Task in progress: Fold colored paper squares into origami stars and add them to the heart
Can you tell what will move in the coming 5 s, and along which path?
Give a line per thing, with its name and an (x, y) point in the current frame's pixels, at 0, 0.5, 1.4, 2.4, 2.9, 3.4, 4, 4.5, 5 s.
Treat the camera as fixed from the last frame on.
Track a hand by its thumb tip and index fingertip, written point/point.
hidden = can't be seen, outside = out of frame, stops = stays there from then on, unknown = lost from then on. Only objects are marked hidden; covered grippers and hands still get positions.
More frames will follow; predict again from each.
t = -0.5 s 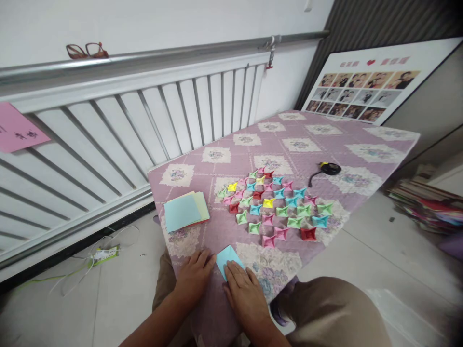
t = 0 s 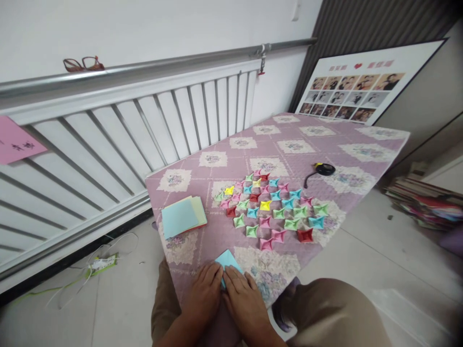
left hand: (215, 282)/(223, 269) (222, 289)/(230, 273) (223, 290)/(228, 272) (220, 288)/(224, 265) (221, 289)/(228, 270) (222, 290)/(228, 271) (220, 293)/(227, 279) stops
right hand: (225, 288)/(220, 273) (244, 286)/(239, 273) (233, 257)/(230, 257) (233, 273)/(232, 276) (234, 276)/(231, 274) (234, 282)/(228, 274) (221, 291)/(220, 267) (239, 303)/(233, 275) (246, 280)/(243, 271)

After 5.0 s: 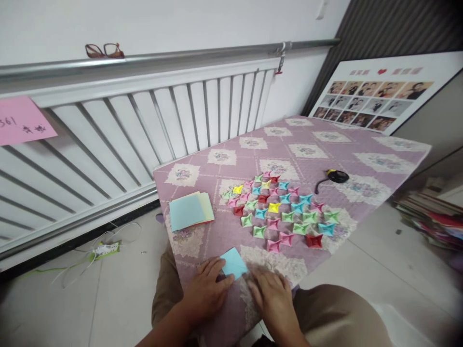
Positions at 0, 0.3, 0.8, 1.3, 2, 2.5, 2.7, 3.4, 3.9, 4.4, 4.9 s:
light blue folded paper: (233, 263) (230, 262) (230, 265) (234, 267) (234, 269) (233, 268) (232, 266) (224, 262) (224, 283) stops
left hand: (223, 288)/(234, 276) (223, 289)/(234, 277) (221, 289)/(231, 274) (224, 263)/(228, 251) (222, 263)/(224, 257) (224, 263)/(226, 262) (223, 263)/(224, 263) (217, 264)/(220, 266) (219, 287)/(219, 291) (213, 288)/(213, 292) (216, 282)/(211, 285)
right hand: (252, 280)/(249, 271) (238, 265)/(237, 269) (238, 264)/(240, 261) (242, 268)/(241, 254) (242, 268)/(241, 253) (239, 265)/(238, 258) (235, 264)/(235, 265) (227, 264)/(227, 266) (228, 289)/(228, 291) (238, 286)/(238, 288) (237, 281)/(241, 290)

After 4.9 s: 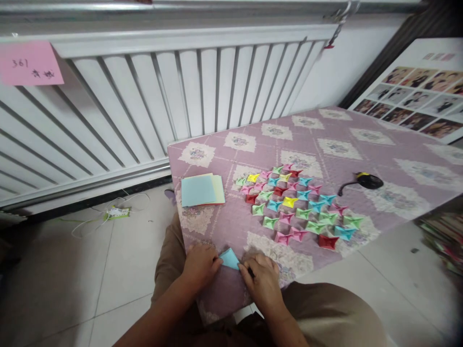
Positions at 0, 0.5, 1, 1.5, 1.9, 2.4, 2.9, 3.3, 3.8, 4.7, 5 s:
left hand: (221, 260)/(216, 262) (221, 257)/(214, 256) (221, 257)/(214, 254) (220, 258)/(214, 255) (225, 264)/(226, 264) (227, 267)/(230, 264) (226, 265)/(230, 263) (224, 262)/(230, 263) (209, 254)/(216, 252) (225, 282)/(231, 266) (230, 288)/(230, 269)
right hand: (242, 263)/(245, 272) (241, 263)/(244, 271) (241, 263)/(244, 272) (241, 264)/(244, 270) (242, 263)/(245, 269) (243, 265)/(245, 271) (237, 273)/(231, 266) (231, 274)/(225, 265) (230, 275)/(225, 263) (237, 283)/(233, 268) (226, 289)/(221, 258)

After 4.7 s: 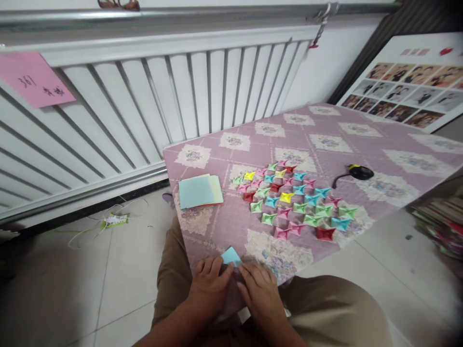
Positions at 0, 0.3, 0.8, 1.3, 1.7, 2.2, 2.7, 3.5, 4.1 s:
left hand: (227, 281)/(233, 264) (233, 287)/(232, 268) (227, 281)/(233, 264) (223, 282)/(233, 265) (221, 279)/(229, 265) (210, 271)/(215, 262) (218, 261)/(221, 259) (221, 257)/(224, 257) (229, 266)/(239, 259)
right hand: (239, 281)/(234, 266) (230, 288)/(222, 257) (237, 290)/(233, 259) (249, 279)/(244, 267) (233, 265)/(226, 266) (231, 268)/(226, 266) (234, 265)/(227, 262) (233, 260)/(229, 263) (241, 258)/(240, 265)

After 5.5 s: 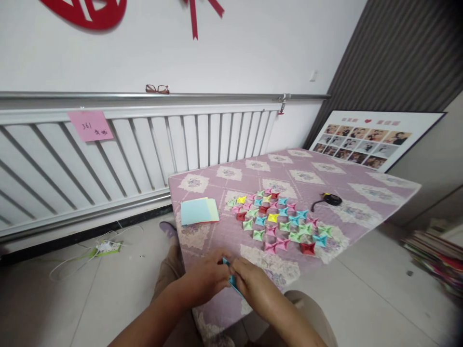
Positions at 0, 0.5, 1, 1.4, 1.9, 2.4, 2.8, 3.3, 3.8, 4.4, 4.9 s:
light blue folded paper: (231, 277) (237, 306) (233, 297) (230, 284) (227, 275) (227, 273) (227, 271) (227, 268) (231, 266) (229, 270) (230, 277)
left hand: (227, 280)/(231, 282) (232, 302)/(226, 299) (229, 295)/(226, 284) (229, 288)/(231, 288) (224, 280)/(229, 279) (225, 278)/(227, 275) (229, 281)/(229, 274) (229, 281)/(229, 262) (232, 279)/(226, 249) (234, 288)/(234, 277) (232, 292)/(231, 284)
right hand: (237, 274)/(232, 280) (247, 298)/(234, 308) (233, 299)/(233, 303) (233, 282)/(231, 292) (233, 284)/(231, 288) (232, 279)/(230, 286) (233, 274)/(233, 283) (229, 270)/(231, 280) (232, 276)/(236, 284) (233, 283)/(230, 285) (239, 303)/(235, 281)

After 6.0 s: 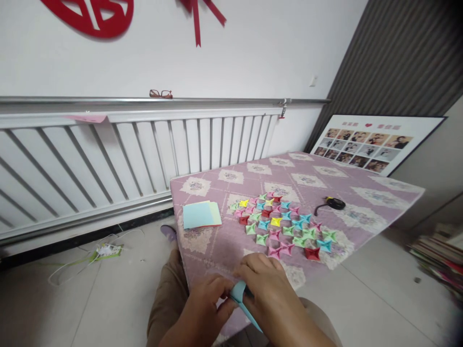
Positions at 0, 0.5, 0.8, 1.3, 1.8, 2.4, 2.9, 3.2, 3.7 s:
light blue folded paper: (243, 303) (243, 301) (237, 288) (237, 282) (245, 295) (247, 314) (242, 310) (242, 311) (241, 307)
left hand: (229, 299)/(234, 300) (230, 293)/(235, 293) (234, 295)/(233, 303) (241, 300)/(241, 301) (229, 304)/(226, 314) (233, 321)/(230, 331) (229, 319)/(223, 330) (227, 319)/(220, 328) (227, 318)/(221, 322)
right hand: (243, 284)/(236, 281) (245, 289)/(234, 282) (243, 286)/(235, 264) (232, 286)/(231, 288) (243, 281)/(238, 284) (244, 295)/(236, 303) (242, 301)/(233, 299) (241, 296)/(236, 302) (235, 290)/(235, 297)

